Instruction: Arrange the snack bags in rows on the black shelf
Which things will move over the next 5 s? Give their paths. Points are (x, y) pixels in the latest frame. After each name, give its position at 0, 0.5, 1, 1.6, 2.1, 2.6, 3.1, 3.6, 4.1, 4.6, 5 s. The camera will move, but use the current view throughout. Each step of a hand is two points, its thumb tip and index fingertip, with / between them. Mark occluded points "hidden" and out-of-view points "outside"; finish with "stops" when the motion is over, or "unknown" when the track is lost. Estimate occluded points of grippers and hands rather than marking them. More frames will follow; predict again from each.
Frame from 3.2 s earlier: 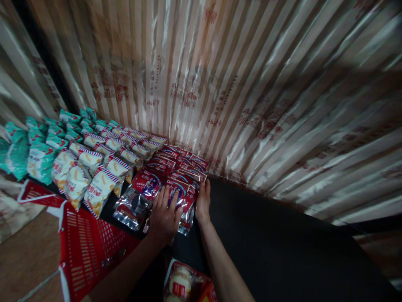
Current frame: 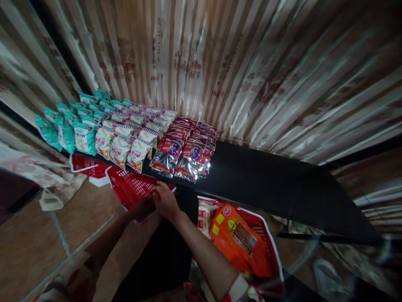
red and silver foil snack bag: (148, 210) (149, 195) (164, 178) (169, 166) (171, 154) (170, 153) (170, 152) (170, 153) (172, 159) (171, 155) (172, 155)
left hand: (157, 204)/(155, 208) (155, 179)/(150, 186) (153, 166)/(155, 163) (160, 173)/(158, 164) (162, 162)/(164, 153) (163, 161)/(165, 154) (163, 159)/(165, 153) (165, 162)/(166, 151) (175, 167)/(172, 154) stops
right hand: (155, 192)/(151, 188) (152, 203)/(152, 196) (167, 186)/(167, 188) (169, 177)/(169, 176) (170, 165)/(174, 151) (169, 163)/(167, 153) (167, 164)/(168, 154) (175, 156)/(175, 153) (169, 134)/(173, 127) (169, 128)/(175, 123) (169, 130)/(176, 124)

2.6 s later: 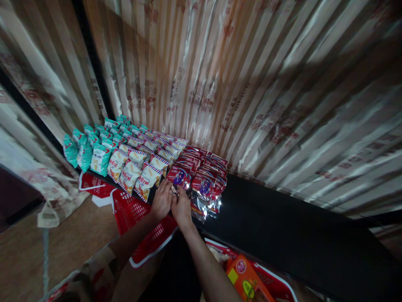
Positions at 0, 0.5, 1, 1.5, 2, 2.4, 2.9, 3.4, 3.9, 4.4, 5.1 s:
left hand: (170, 192)/(172, 184) (170, 189)/(172, 182) (172, 193)/(173, 181) (181, 201)/(180, 185) stops
right hand: (176, 195)/(175, 184) (173, 196)/(175, 185) (183, 190)/(183, 185) (179, 164)/(183, 157) (179, 157)/(185, 152) (178, 158)/(186, 153) (180, 159)/(185, 155) (180, 160)/(184, 154) (180, 158)/(183, 157) (180, 157)/(183, 155) (197, 151)/(196, 148)

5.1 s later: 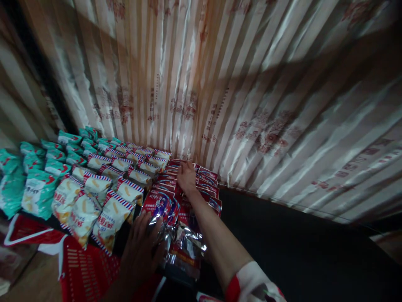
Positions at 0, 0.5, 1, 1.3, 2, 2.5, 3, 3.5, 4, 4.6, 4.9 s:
red and silver foil snack bag: (157, 215) (157, 217) (156, 221) (156, 220) (149, 219) (152, 216) (153, 219) (154, 214) (156, 211) (154, 214) (154, 214)
left hand: (160, 240)/(162, 220) (155, 243)/(159, 223) (149, 243)/(156, 228) (147, 242)/(154, 228) (153, 251)/(158, 232) (146, 245)/(154, 225) (145, 251)/(154, 232) (147, 242)/(155, 223) (151, 230)/(157, 217) (157, 231)/(159, 213) (158, 230)/(160, 212)
right hand: (181, 167)/(179, 163) (216, 195)/(214, 187) (230, 224)/(226, 212) (229, 236)/(225, 221) (172, 239)/(168, 224) (160, 230)/(158, 218) (159, 232)/(160, 222) (160, 227)/(161, 218) (162, 226)/(163, 216) (164, 200)/(168, 191) (169, 190)/(172, 183)

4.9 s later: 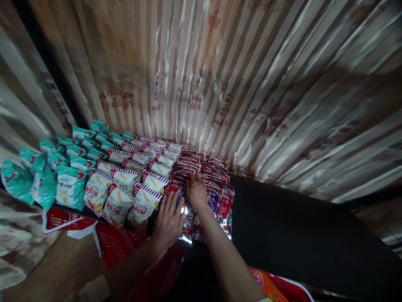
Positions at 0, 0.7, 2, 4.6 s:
left hand: (184, 214)/(184, 199) (182, 214)/(182, 198) (199, 228)/(200, 211) (202, 238)/(208, 220)
right hand: (189, 180)/(189, 174) (185, 179)/(186, 171) (230, 194)/(228, 187) (247, 197)/(235, 190)

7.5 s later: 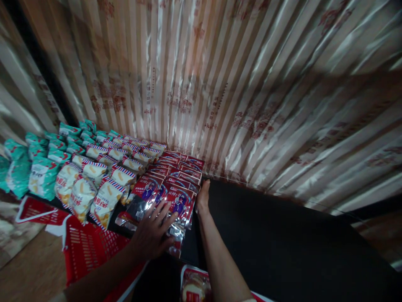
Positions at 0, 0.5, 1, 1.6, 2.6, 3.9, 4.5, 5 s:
orange snack stick packet: outside outside outside outside outside (265, 301) outside (248, 273)
left hand: (173, 240)/(177, 214) (172, 237)/(178, 215) (170, 235)/(175, 215) outside outside (222, 273)/(215, 254) (236, 269)/(239, 264) (232, 267)/(233, 257)

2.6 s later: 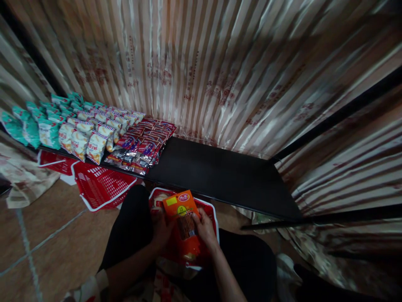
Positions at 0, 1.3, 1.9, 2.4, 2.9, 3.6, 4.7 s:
orange snack stick packet: (183, 220) (183, 181) (182, 175) (174, 166) (174, 170) (180, 155) (180, 144)
left hand: (172, 219)/(173, 215) (172, 181)/(171, 174) (175, 173)/(181, 174) (173, 171)/(176, 169) unknown
right hand: (194, 214)/(191, 214) (189, 183)/(189, 180) (181, 177)/(184, 170) (169, 177)/(169, 167) (181, 173)/(183, 170) (185, 158)/(185, 159) (184, 148)/(187, 147)

